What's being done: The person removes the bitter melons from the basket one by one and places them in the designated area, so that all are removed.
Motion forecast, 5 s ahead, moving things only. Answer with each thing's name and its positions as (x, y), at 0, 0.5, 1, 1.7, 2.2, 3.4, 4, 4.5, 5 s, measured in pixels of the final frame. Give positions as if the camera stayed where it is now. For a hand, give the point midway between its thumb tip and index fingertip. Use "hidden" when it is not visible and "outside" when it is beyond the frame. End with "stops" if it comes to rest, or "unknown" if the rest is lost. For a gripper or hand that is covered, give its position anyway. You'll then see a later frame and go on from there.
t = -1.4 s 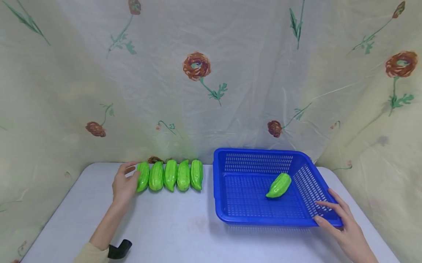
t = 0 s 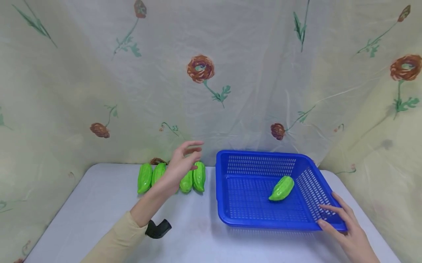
green bitter melon: (282, 188) (282, 188) (282, 188) (282, 188) (282, 188) (281, 190) (275, 187) (277, 177) (269, 167)
left hand: (208, 147) (231, 143) (246, 135) (270, 143) (286, 149) (291, 170) (280, 176) (278, 167) (270, 156)

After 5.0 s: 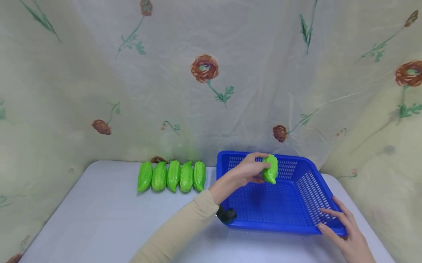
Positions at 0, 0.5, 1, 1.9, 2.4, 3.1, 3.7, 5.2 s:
green bitter melon: (270, 169) (266, 167) (251, 163) (203, 158) (170, 155) (132, 160) (128, 169) (132, 178)
left hand: (271, 158) (264, 155) (251, 153) (205, 150) (174, 147) (139, 152) (134, 160) (139, 167)

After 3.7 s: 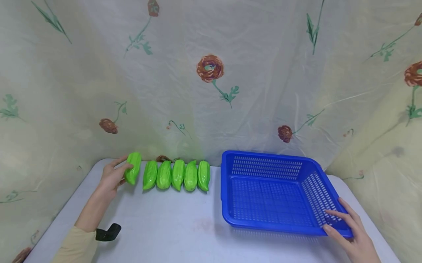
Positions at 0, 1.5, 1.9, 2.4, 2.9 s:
green bitter melon: (133, 168) (137, 177) stops
left hand: (140, 159) (144, 166) (143, 166) (137, 165) (144, 165)

